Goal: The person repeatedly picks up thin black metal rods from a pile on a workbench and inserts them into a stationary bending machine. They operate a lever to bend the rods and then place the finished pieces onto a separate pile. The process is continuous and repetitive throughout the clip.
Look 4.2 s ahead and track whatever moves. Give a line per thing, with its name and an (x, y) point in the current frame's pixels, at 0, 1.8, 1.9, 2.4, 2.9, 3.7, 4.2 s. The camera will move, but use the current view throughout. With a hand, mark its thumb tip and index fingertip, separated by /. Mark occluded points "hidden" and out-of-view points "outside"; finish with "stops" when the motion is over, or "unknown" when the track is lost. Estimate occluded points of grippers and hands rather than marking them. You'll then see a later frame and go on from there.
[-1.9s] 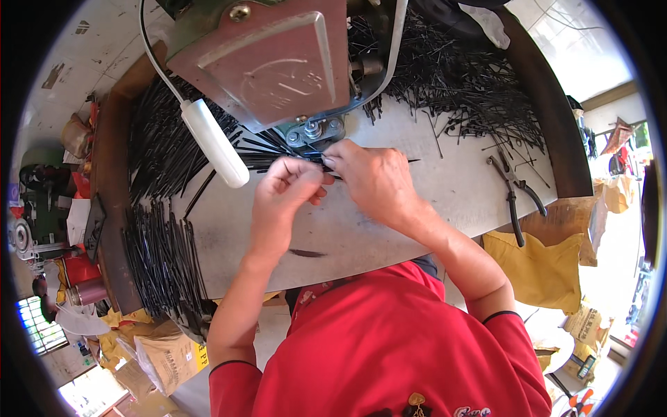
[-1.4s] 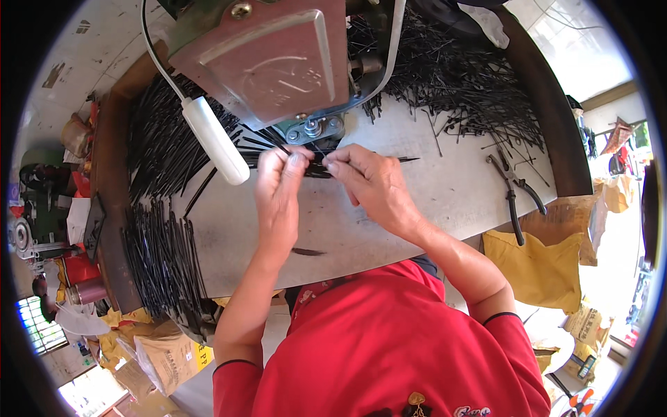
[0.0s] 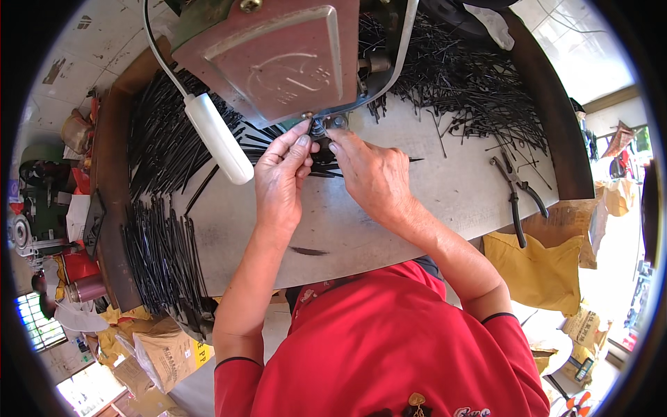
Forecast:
short black metal rib: (308, 136) (312, 137) (312, 137) (310, 137) (310, 140) (287, 138) (332, 172)
short thin black wire: hidden hidden hidden hidden hidden (326, 130) (346, 158)
left hand: (307, 139)/(308, 124) (310, 142)/(309, 128) (309, 142)/(308, 128) (309, 142)/(308, 128) (309, 147)/(310, 131) (301, 136)/(304, 125) (321, 171)/(322, 162)
right hand: (341, 151)/(340, 136) (340, 152)/(337, 135) (339, 150)/(336, 135) (337, 152)/(333, 136) (339, 157)/(335, 141) (338, 144)/(335, 140) (358, 167)/(348, 150)

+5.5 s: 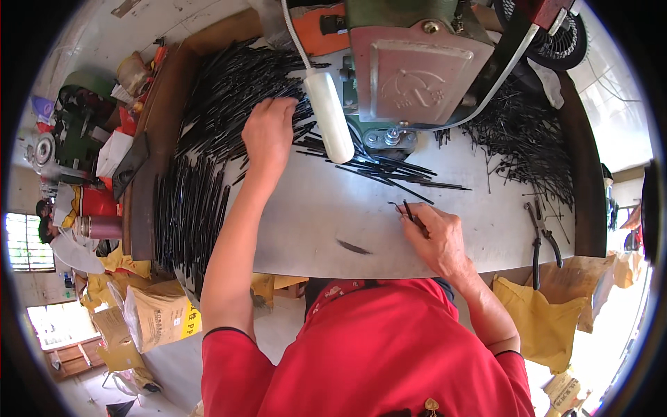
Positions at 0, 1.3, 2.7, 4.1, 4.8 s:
short black metal rib: (413, 217) (408, 166) (402, 167) stops
short thin black wire: (397, 206) (403, 137) hidden hidden hidden
left hand: (291, 114)/(290, 109) (382, 145)/(382, 131) stops
right hand: (409, 221)/(409, 214) (406, 151)/(398, 149) (401, 153)/(395, 153) stops

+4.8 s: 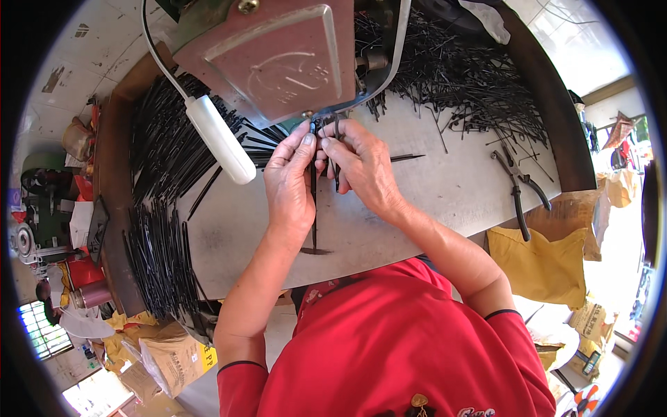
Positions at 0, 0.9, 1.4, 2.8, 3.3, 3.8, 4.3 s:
short black metal rib: (337, 153) (337, 153) (346, 155) hidden (349, 153) (354, 127) (358, 119)
long black metal rib: (314, 191) (317, 193) (295, 195) (298, 189) (309, 193) (276, 161) (264, 147)
left hand: (311, 138)/(311, 124) (311, 139)/(311, 124) (305, 136)/(302, 131) (307, 191)/(303, 168) (318, 186)/(318, 167) (286, 165)/(284, 152) (283, 135)/(274, 133)
right hand: (328, 141)/(323, 139) (331, 140)/(327, 140) (326, 132)/(327, 141) (318, 160)/(324, 160) (348, 153)/(340, 144) (358, 120)/(351, 128) (374, 111)/(359, 114)

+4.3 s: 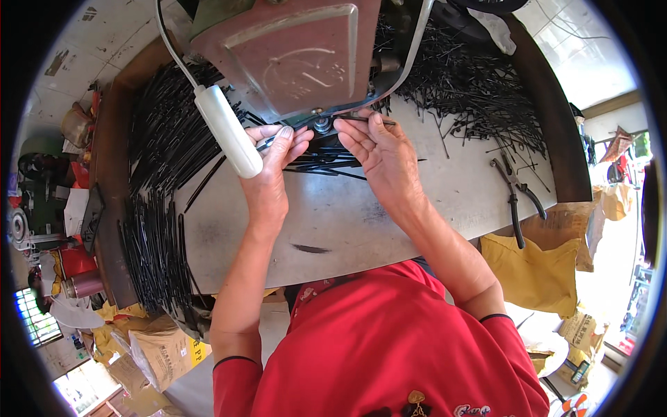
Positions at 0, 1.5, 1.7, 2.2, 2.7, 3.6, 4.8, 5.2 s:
short black metal rib: (363, 120) (364, 120) (343, 111) hidden hidden (304, 191) (298, 200) (322, 197)
long black metal rib: (267, 142) (267, 143) (256, 139) (272, 144) (277, 216) (314, 192) (308, 192) (335, 199)
long thin black wire: hidden hidden hidden hidden hidden (363, 207) (372, 196) (369, 202)
left hand: (287, 131)/(278, 129) (286, 131)/(282, 131) (279, 129)/(270, 125) (247, 131)/(257, 126) (282, 140)/(287, 136) (317, 129)/(314, 124) (315, 129)/(313, 128) (325, 144)/(315, 150)
right hand: (379, 112)/(364, 115) (375, 110)/(359, 116) (373, 95)/(355, 107) (417, 116)/(415, 120) (486, 116)/(486, 109) (334, 131)/(330, 136) (331, 128)/(331, 139) (343, 142)/(335, 150)

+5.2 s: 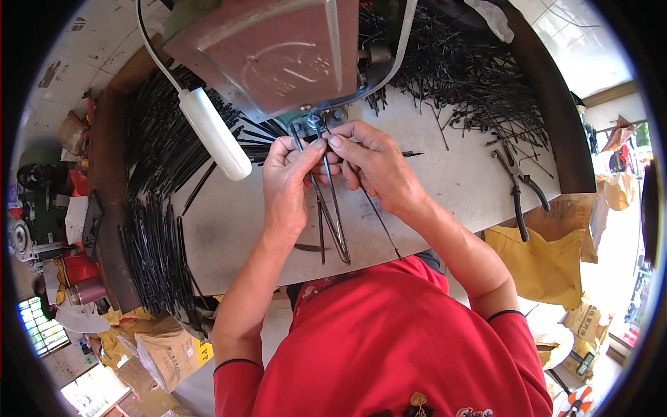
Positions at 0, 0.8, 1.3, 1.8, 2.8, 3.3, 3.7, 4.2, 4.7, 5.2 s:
short black metal rib: (318, 195) (329, 182) (321, 188) hidden hidden hidden hidden hidden hidden hidden
long black metal rib: (333, 195) (345, 180) (330, 185) (190, 245) stops
long thin black wire: (367, 198) (371, 185) (365, 195) hidden hidden hidden hidden hidden hidden hidden
short black metal rib: hidden hidden hidden hidden (316, 204) (296, 137) (304, 129) (306, 127) (288, 134) (300, 129)
short thin black wire: hidden hidden hidden hidden (428, 152) (352, 158) hidden hidden hidden hidden
left hand: (319, 140)/(310, 146) (316, 128)/(308, 133) (311, 126)/(297, 135) (180, 211)/(167, 193) (317, 189)/(317, 174) (300, 137)/(299, 122) (305, 133)/(304, 117) (306, 130)/(309, 117) stops
right hand: (337, 138)/(330, 145) (334, 128)/(326, 136) (330, 127)/(323, 140) (457, 144)/(442, 127) (452, 155)/(451, 150) (364, 163)/(361, 158) (335, 140)/(338, 130) (334, 140)/(337, 129) (334, 150)/(341, 148) (336, 141)/(339, 131)

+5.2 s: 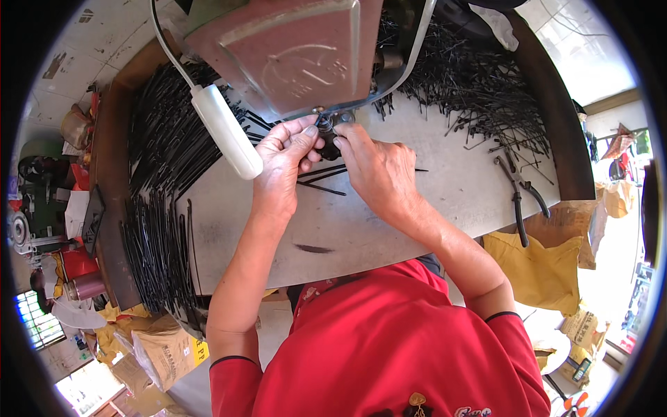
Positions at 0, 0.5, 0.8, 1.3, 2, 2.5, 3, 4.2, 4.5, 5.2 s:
short black metal rib: (308, 131) (317, 156) (312, 134) (315, 128) (304, 129) (326, 158) hidden (348, 151) stops
short thin black wire: hidden hidden hidden hidden hidden (357, 153) (354, 230) (335, 124) (332, 124) hidden
long black metal rib: hidden hidden hidden hidden hidden hidden hidden (311, 190) (311, 190) (288, 197)
left hand: (314, 129)/(314, 121) (319, 137)/(322, 126) (311, 131)/(314, 121) (315, 131)/(317, 120) (314, 129)/(316, 125) (322, 151)/(323, 149) (227, 149)/(225, 144) (314, 134)/(311, 119) (315, 133)/(313, 120) (307, 132)/(303, 128)
right hand: (343, 144)/(347, 135) (340, 145)/(341, 131) (339, 144)/(339, 130) (338, 144)/(338, 127) (344, 139)/(346, 133) (362, 155)/(353, 140) (373, 227)/(343, 197) (340, 132)/(336, 135) (337, 133)/(333, 136) (330, 128)/(332, 140)

